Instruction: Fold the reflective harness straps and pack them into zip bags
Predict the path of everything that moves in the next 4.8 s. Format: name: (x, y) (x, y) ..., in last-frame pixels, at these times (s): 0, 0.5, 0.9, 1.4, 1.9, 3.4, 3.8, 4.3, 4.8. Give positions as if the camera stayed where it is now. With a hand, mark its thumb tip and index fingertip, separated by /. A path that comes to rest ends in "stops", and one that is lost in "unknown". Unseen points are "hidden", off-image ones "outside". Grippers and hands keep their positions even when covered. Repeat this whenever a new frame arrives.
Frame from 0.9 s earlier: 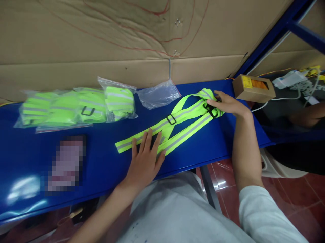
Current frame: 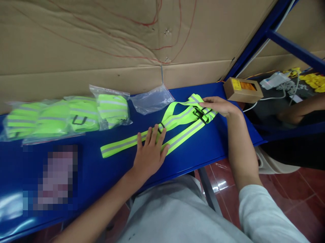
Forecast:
neon yellow reflective harness with black buckle: (177, 125) (176, 125) (177, 125) (175, 125) (176, 126) (172, 133) (171, 132) (162, 139) (167, 140)
right hand: (199, 106)/(199, 106) (199, 107)/(198, 100) (202, 103)/(202, 103) (195, 110)/(200, 107) (198, 109)/(199, 105) (187, 116)/(191, 104) (184, 120)/(187, 114) (172, 135)/(167, 127) (173, 136)/(175, 120)

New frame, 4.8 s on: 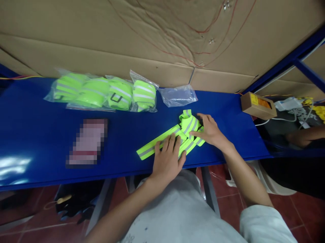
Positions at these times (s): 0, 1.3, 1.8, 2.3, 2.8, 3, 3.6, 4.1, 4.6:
neon yellow reflective harness with black buckle: (185, 133) (178, 134) (176, 132) (174, 133) (172, 131) (175, 131) (177, 135) (203, 111) (176, 109)
left hand: (184, 150)/(180, 137) (176, 156)/(178, 156) (175, 124)/(173, 122) (175, 123)/(172, 122) (178, 124)/(170, 128) (180, 121)/(169, 127) (177, 118)/(174, 109) (187, 89)/(185, 86) (162, 100)/(163, 96)
right hand: (190, 132)/(195, 118) (190, 150)/(185, 146) (183, 133)/(182, 134) (177, 132)/(173, 122) (174, 135)/(176, 118) (176, 127)/(182, 109) (174, 126)/(175, 116) (207, 102)/(205, 98) (197, 117)/(193, 104)

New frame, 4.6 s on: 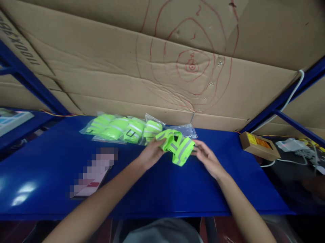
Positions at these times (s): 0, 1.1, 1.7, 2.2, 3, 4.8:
neon yellow reflective harness with black buckle: (177, 146) (175, 164) (183, 170) (184, 177) (174, 180) (164, 172)
left hand: (167, 138)/(168, 134) (172, 150)/(173, 159) (174, 160)/(181, 149) (176, 149)/(176, 149) (165, 154)/(167, 145) (130, 118)/(132, 114)
right hand: (195, 155)/(192, 142) (186, 161)/(187, 145) (191, 154)/(191, 144) (182, 161)/(185, 143) (175, 164)/(173, 146) (219, 134)/(225, 126)

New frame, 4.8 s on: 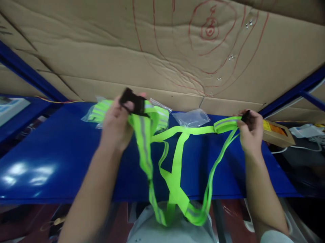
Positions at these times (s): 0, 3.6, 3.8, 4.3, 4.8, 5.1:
neon yellow reflective harness with black buckle: (178, 162) (198, 176) (196, 176) (198, 174) (200, 176) (200, 172)
left hand: (137, 103)/(137, 97) (145, 112)/(142, 98) (183, 137)/(189, 120) (195, 147)/(200, 134) (199, 149)/(204, 136) (202, 150)/(204, 133)

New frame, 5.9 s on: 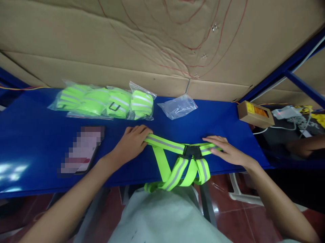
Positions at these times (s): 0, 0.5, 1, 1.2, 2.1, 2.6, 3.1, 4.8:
neon yellow reflective harness with black buckle: (179, 161) (175, 155) (180, 144) (180, 138) (179, 139) (178, 136) (178, 140) (233, 137)
left hand: (145, 140)/(151, 135) (140, 135)/(140, 126) (141, 112)/(138, 104) (143, 100)/(139, 89) unknown
right hand: (209, 154)/(202, 140) (213, 136)/(217, 135) (227, 114)/(225, 114) (228, 108)/(229, 108) (215, 109)/(219, 107) (215, 112)/(216, 109) (211, 119)/(209, 114) unknown

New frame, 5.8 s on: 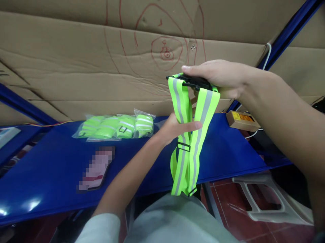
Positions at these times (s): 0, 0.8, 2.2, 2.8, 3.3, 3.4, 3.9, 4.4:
neon yellow reflective harness with black buckle: (189, 135) (183, 144) (185, 152) (187, 151) (188, 150) (188, 149) (190, 152) (194, 155)
left hand: (206, 124)/(205, 109) (194, 146)/(195, 144) (183, 148)/(185, 124) (196, 135)/(200, 134) (202, 142)/(200, 134) (202, 140)/(199, 133) (201, 149)/(208, 154) (202, 155)/(207, 161)
right hand: (179, 72)/(181, 86) (200, 113)/(198, 107) (197, 132)/(198, 136) (192, 121)/(194, 125) (186, 120)/(190, 126) (186, 120)/(189, 125) (190, 129)/(195, 132) (196, 134)/(197, 136)

